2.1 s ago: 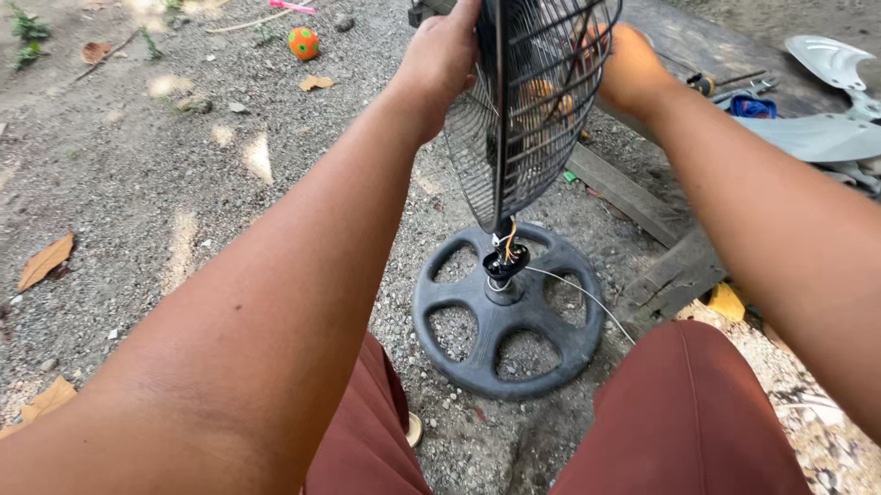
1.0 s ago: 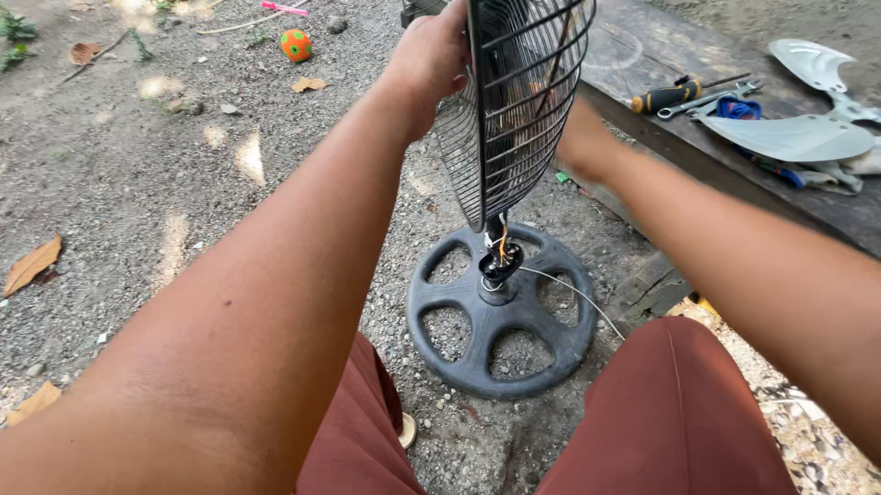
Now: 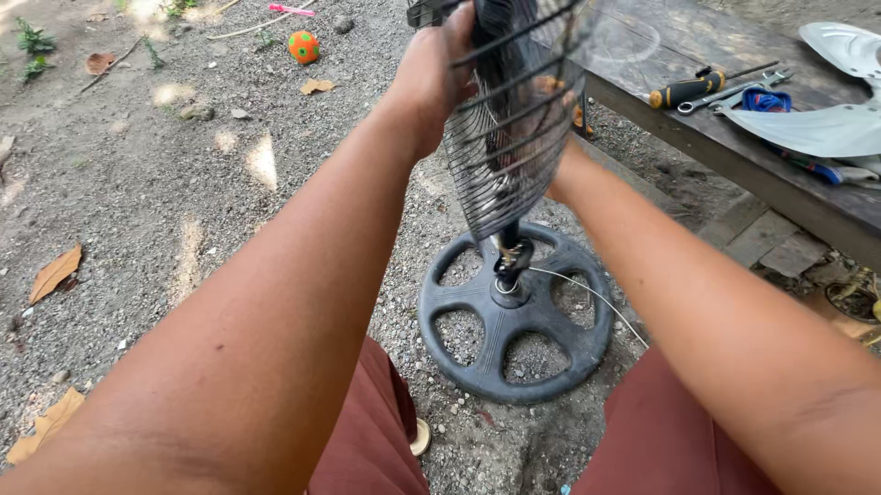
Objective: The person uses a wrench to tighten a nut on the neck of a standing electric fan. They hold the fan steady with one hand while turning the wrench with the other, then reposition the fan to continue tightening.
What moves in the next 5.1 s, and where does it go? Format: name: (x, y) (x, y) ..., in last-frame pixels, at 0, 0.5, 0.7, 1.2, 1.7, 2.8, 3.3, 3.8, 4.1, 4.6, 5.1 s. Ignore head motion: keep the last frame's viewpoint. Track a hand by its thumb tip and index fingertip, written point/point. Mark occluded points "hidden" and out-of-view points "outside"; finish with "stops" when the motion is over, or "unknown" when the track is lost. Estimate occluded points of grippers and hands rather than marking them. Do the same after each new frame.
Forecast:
silver combination wrench: hidden hidden hidden hidden hidden hidden (563, 75) (554, 59) (522, 83) (582, 62) (585, 34)
left hand: (467, 4)/(490, 53) outside/(473, 55) (477, 11)/(497, 44) (475, 7)/(484, 48) (474, 5)/(482, 58) (474, 8)/(476, 53) (476, 4)/(472, 46) (477, 10)/(490, 49) (471, 6)/(485, 47) (481, 8)/(486, 50) (480, 17)/(482, 54)
right hand: (497, 100)/(490, 114) (587, 66)/(589, 87) (595, 40)/(590, 53) (505, 95)/(499, 105) (554, 132)/(541, 133) (511, 101)/(501, 104) (581, 78)/(580, 100) (575, 75)/(562, 84) (525, 103)/(514, 124) (616, 77)/(611, 75) (634, 53)/(618, 42)

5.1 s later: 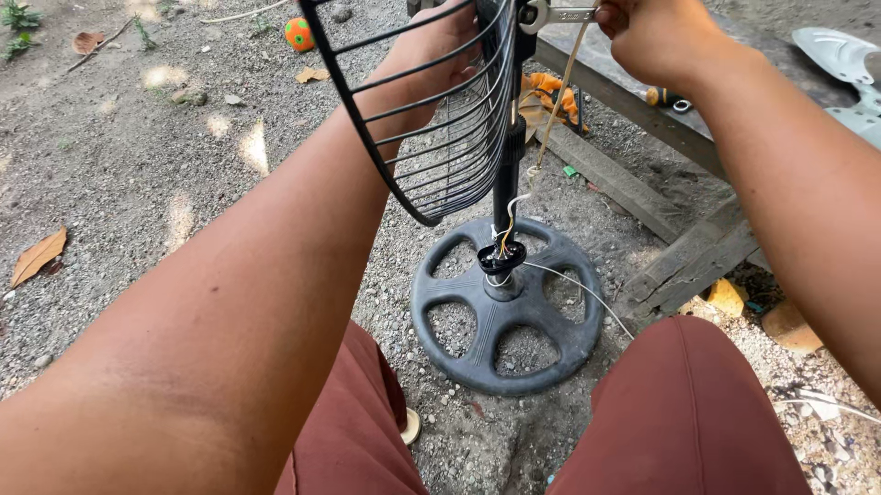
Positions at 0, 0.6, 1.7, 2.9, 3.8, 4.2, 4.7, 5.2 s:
black standing electric fan: (505, 170) (506, 160) (518, 167) (516, 158) (517, 159) (507, 156) (514, 154) (505, 178)
silver combination wrench: (578, 15) (548, 45) (587, 31) (545, 65) (542, 67) (535, 67) (658, 193) outside
left hand: outside/(476, 33) outside/(479, 24) (468, 8)/(476, 42) (458, 16)/(477, 35) (464, 13)/(480, 33) outside (419, 98)/(437, 101) (414, 78)/(387, 88)
right hand: (627, 36)/(611, 24) (566, 85)/(561, 86) (610, 43)/(603, 43) (559, 69)/(542, 94) (546, 80)/(529, 98) (548, 73)/(536, 96) (653, 192)/(646, 199) outside

